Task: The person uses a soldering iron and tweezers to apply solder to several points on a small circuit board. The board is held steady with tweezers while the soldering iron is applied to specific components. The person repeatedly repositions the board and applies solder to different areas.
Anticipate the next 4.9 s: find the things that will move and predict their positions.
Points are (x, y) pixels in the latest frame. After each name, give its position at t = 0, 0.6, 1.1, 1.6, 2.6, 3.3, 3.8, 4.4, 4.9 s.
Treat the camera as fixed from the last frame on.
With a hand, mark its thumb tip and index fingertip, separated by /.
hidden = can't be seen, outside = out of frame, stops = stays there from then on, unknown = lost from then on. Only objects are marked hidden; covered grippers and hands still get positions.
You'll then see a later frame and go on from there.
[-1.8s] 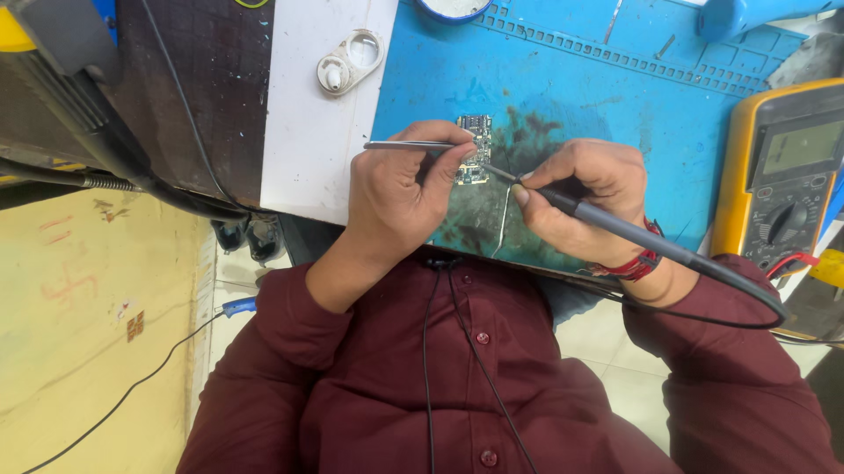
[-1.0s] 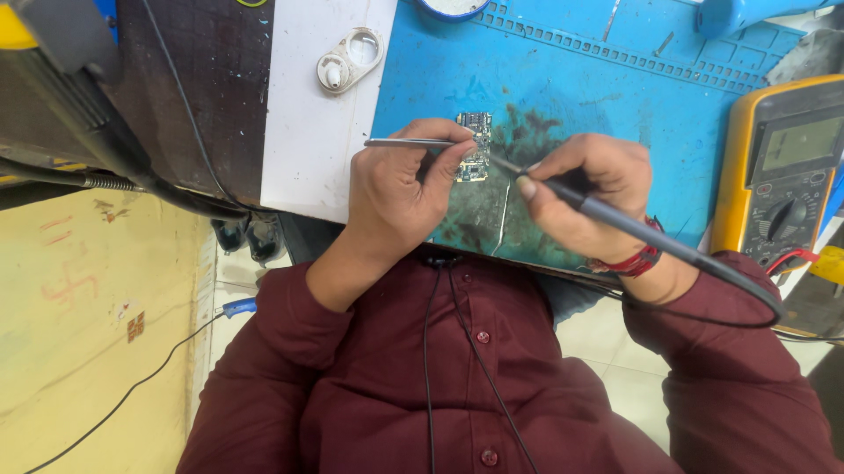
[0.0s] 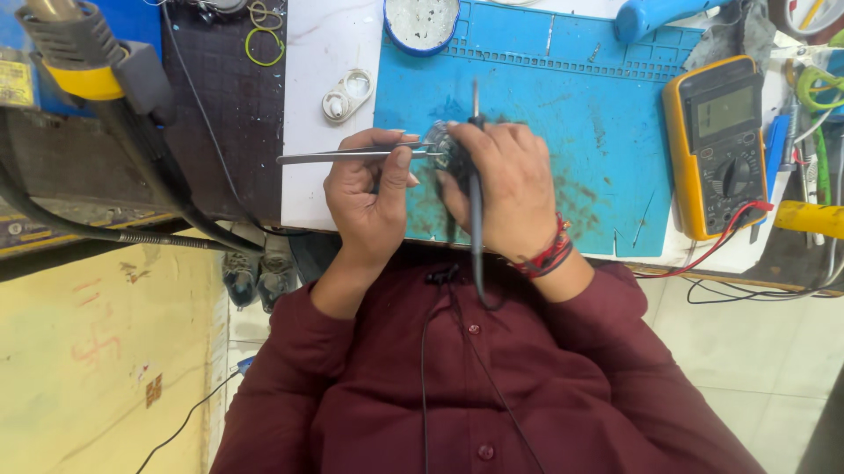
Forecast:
grey soldering iron: (475, 191) (547, 209) (550, 248) (552, 236) stops
metal tweezers: (359, 155) (381, 158) (395, 178) (405, 183) stops
small circuit board: (443, 147) (452, 155) (454, 165) stops
left hand: (403, 152)/(395, 134) (431, 154)/(427, 147) (442, 172)/(437, 162) (446, 173)/(439, 165) stops
right hand: (446, 178)/(454, 126) (516, 177)/(529, 148) (522, 227)/(535, 206) (500, 201)/(509, 198) (499, 199)/(508, 193) (503, 194)/(512, 193) (500, 194)/(509, 192) stops

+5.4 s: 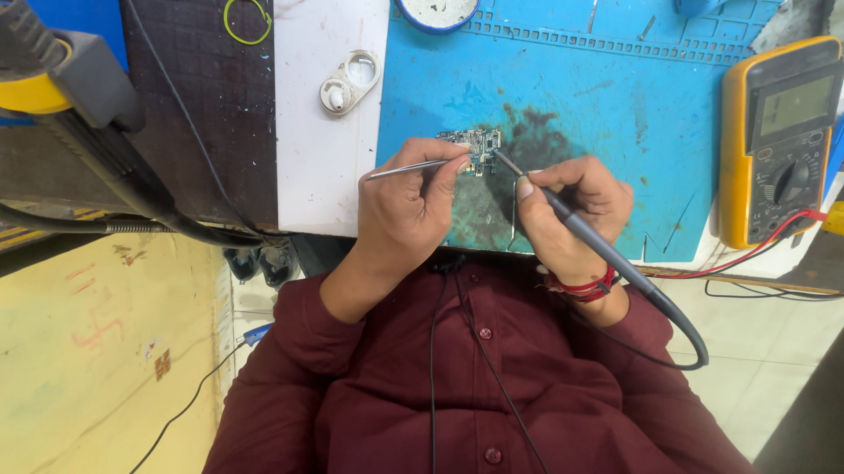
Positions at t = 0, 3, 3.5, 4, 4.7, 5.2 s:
grey soldering iron: (582, 229) hidden hidden (727, 44) (612, 103) (621, 63)
metal tweezers: (418, 166) (440, 156) (440, 156) (429, 160) (424, 159) (432, 158)
left hand: (462, 157)/(455, 148) (478, 154)/(473, 154) (477, 152)/(472, 154) (473, 155)/(463, 146) stops

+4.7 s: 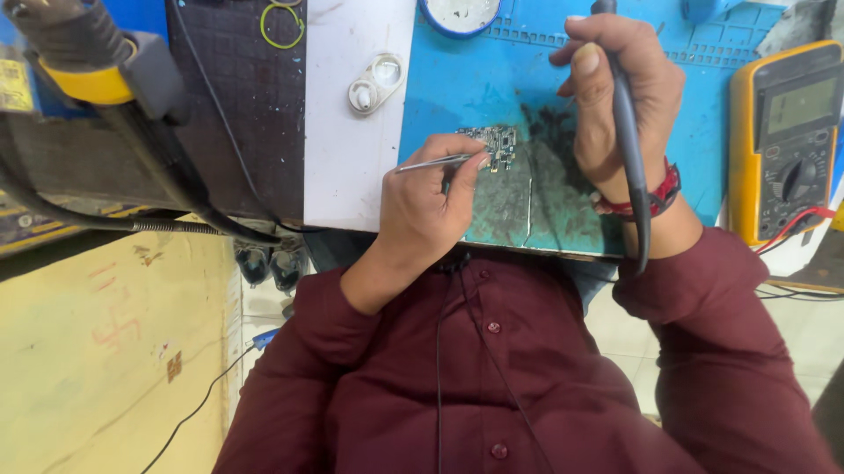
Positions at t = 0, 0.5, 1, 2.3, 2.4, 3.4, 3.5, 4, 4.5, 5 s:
grey soldering iron: (622, 105) (631, 68) (640, 31) (598, 233) (598, 233) (593, 230) stops

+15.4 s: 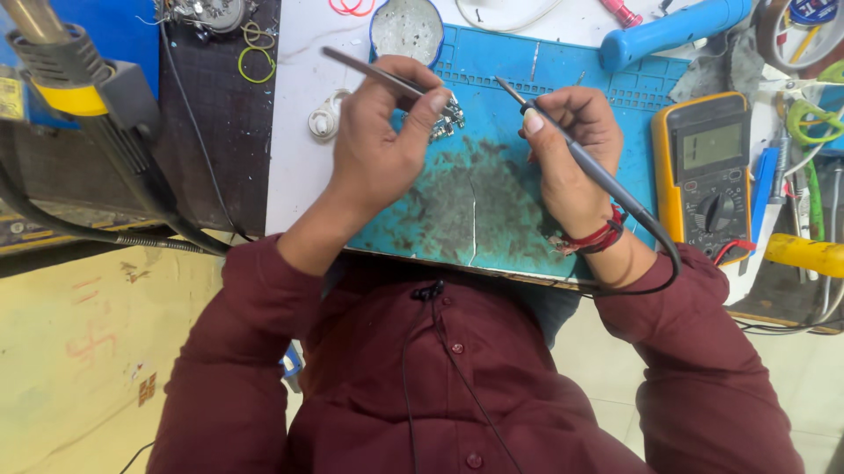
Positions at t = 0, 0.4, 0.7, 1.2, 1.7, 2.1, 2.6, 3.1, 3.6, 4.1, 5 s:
grey soldering iron: (580, 155) (589, 156) (607, 168) (581, 225) (582, 225) (580, 227) (578, 227) (576, 228) stops
metal tweezers: (389, 79) (429, 85) (440, 76) (449, 94) stops
small circuit board: (444, 117) (429, 123) (454, 175) stops
left hand: (442, 99)/(432, 91) (468, 110)/(463, 102) (474, 103)/(470, 97) (468, 132)/(466, 124) (476, 137)/(472, 129) (473, 139)/(470, 131) stops
right hand: (535, 116)/(547, 103) (544, 115)/(555, 101) (544, 134)/(550, 125) (513, 199)/(529, 196) (514, 200)/(528, 196) (511, 201)/(525, 197) stops

